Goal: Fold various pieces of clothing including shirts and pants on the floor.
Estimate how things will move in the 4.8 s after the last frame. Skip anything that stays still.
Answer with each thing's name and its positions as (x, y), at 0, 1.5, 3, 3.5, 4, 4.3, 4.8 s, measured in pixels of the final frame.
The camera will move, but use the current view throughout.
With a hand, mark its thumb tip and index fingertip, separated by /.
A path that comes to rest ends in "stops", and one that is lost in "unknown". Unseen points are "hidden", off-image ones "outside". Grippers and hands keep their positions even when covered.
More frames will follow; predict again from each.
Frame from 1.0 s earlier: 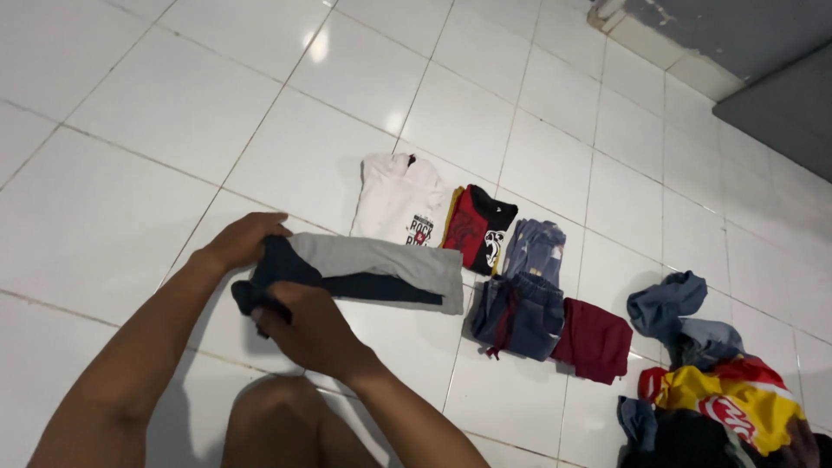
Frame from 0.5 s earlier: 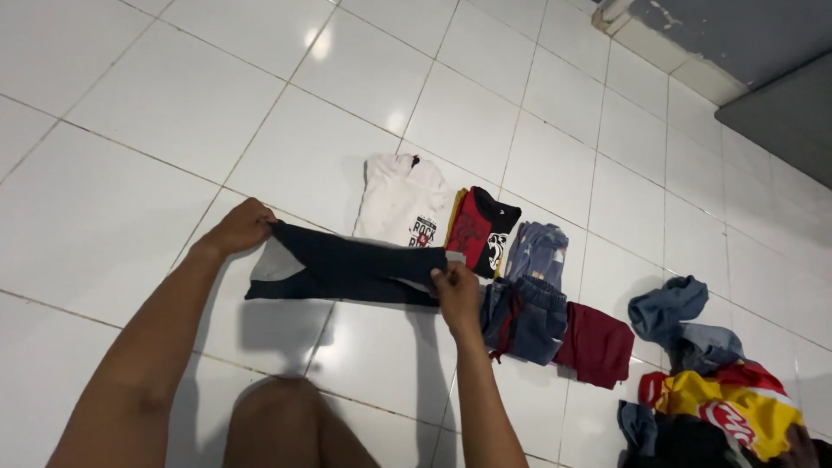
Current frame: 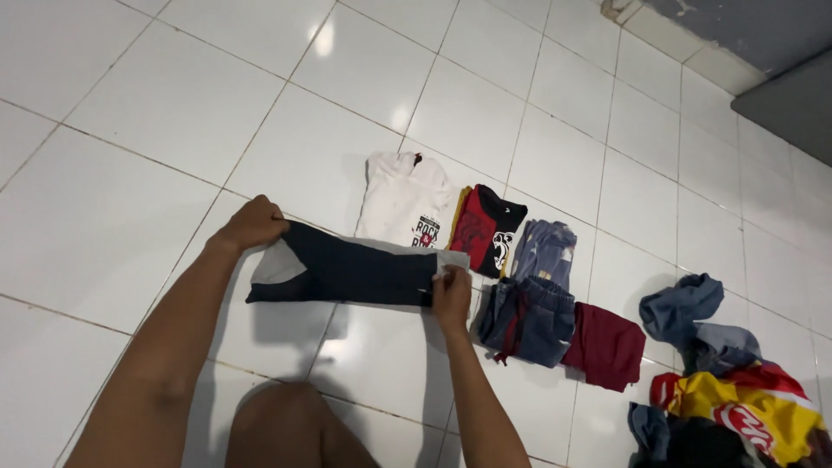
left hand: (285, 227)/(274, 230) (268, 219)/(278, 209) (271, 200)/(280, 220) (262, 204)/(268, 205) (279, 222)/(282, 206) (276, 218)/(284, 221) (277, 229)/(267, 215)
right hand: (438, 274)/(443, 269) (390, 280)/(405, 251) (380, 294)/(381, 259) stops

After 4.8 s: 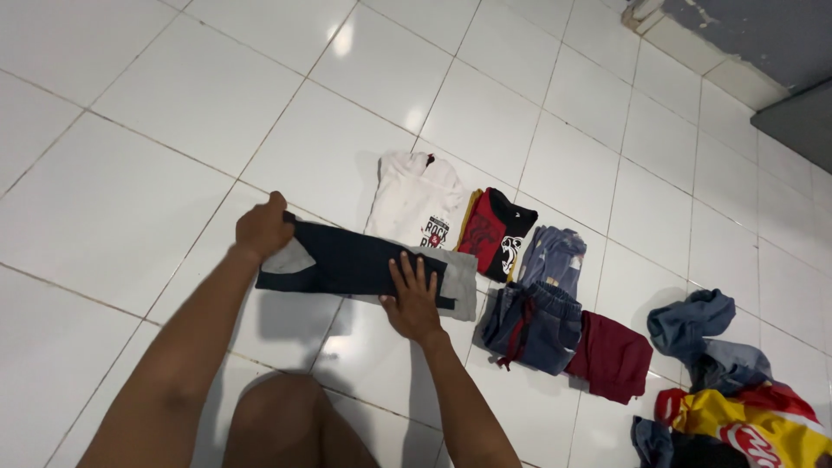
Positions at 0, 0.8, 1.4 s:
left hand: (290, 225)/(281, 211) (245, 293)/(252, 280) (271, 289)/(280, 263)
right hand: (383, 297)/(392, 259) (406, 289)/(422, 261) (450, 283)/(460, 285)

